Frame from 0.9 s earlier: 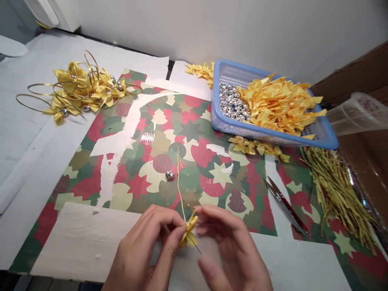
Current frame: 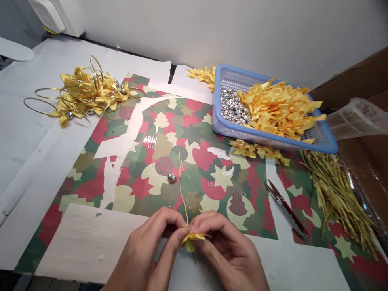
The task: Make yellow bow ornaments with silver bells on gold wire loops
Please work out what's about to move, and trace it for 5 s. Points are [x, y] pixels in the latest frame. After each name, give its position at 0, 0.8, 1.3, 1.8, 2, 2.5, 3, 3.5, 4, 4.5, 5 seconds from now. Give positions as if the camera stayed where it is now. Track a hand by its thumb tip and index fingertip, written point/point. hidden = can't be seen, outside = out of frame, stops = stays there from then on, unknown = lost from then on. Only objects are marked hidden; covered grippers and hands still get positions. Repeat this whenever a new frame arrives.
yellow ribbon bow: [193, 238] [194, 233] [192, 240] [183, 240] [180, 243] [181, 267] [186, 264] [190, 250] [190, 236] [190, 229] [190, 229]
needle with gold thread: [182, 196] [179, 204] [176, 227] hidden hidden outside hidden [197, 288] [192, 252] [194, 240] [194, 239]
left hand: [180, 227]/[187, 241] [180, 234]/[184, 234] [179, 243]/[168, 243] [177, 243]/[155, 240] [177, 251]/[153, 243] outside/[161, 244] [183, 278]/[171, 235] [182, 252]/[165, 224] [186, 235]/[179, 215] [185, 230]/[181, 214] [183, 229]/[182, 219]
right hand: [197, 235]/[196, 239] [196, 231]/[196, 233] [198, 253]/[187, 264] unknown

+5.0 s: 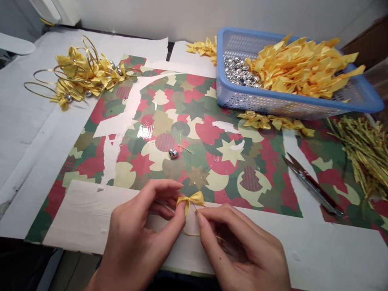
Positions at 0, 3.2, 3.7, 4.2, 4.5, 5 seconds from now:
yellow ribbon bow: [190, 201] hidden hidden hidden hidden [198, 261]
needle with gold thread: [195, 213] hidden hidden hidden [212, 235] [244, 195]
right hand: [200, 218]/[194, 228] [222, 263]/[217, 263] unknown

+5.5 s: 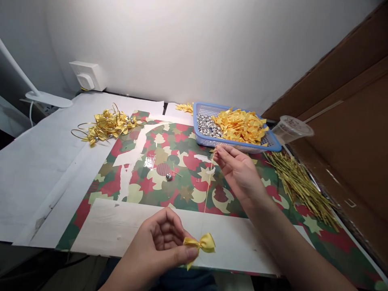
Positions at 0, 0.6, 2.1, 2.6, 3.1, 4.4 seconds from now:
yellow ribbon bow: [199, 245] [189, 222] [181, 229] stops
needle with gold thread: [209, 186] [210, 186] [183, 211] [176, 217] [175, 221] [185, 203]
silver bell: [169, 177] [169, 177] [159, 211] [160, 218] [165, 217] hidden
left hand: [202, 249]/[180, 237] [179, 230]/[191, 233] [158, 215]/[166, 205] [154, 216]/[161, 221] [166, 215]/[164, 218] [178, 200]/[180, 203]
right hand: [216, 147]/[218, 147] [226, 146]/[226, 146] [191, 214]/[187, 218] [187, 219]/[180, 223] [188, 225]/[182, 227] [194, 207]/[193, 196]

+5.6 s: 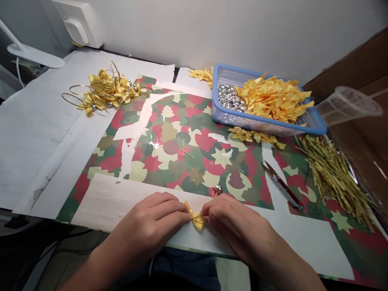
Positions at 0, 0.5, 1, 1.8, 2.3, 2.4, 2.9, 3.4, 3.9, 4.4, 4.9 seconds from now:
yellow ribbon bow: [195, 217] [195, 217] [190, 213] [195, 220] [195, 221] [195, 221] [195, 220] [195, 220] [192, 221] [192, 224] [190, 223]
needle with gold thread: [207, 202] hidden hidden [197, 211] [192, 207] [192, 208] hidden hidden hidden hidden hidden
left hand: [181, 221]/[200, 222] [182, 219]/[197, 221] [184, 220]/[193, 224] [185, 218]/[191, 223] [185, 218]/[190, 223] [186, 218]/[190, 224] [188, 219]/[190, 224] [186, 218]/[191, 225] [185, 215]/[188, 221] [185, 218]/[190, 222] [183, 224]/[191, 226]
right hand: [215, 216]/[210, 231] [213, 218]/[210, 240] [202, 215]/[207, 243] [209, 208]/[207, 208] [202, 199]/[209, 192] [205, 199]/[213, 195] [207, 209]/[204, 213] [207, 211]/[202, 220] [202, 215]/[192, 235] [198, 226]/[187, 220] [198, 227]/[193, 230]

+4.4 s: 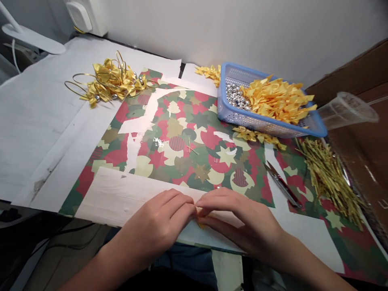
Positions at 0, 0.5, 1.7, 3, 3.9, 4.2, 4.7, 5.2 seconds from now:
yellow ribbon bow: [199, 218] [197, 217] [197, 223] [203, 219] [207, 218] [207, 221] [205, 224] [204, 220]
right hand: [206, 220]/[197, 213] [205, 221]/[201, 224] [209, 221]/[200, 226] [209, 209]/[206, 214] [206, 195]/[213, 190] [211, 198]/[219, 196] [212, 200]/[232, 211] [206, 203]/[227, 212]

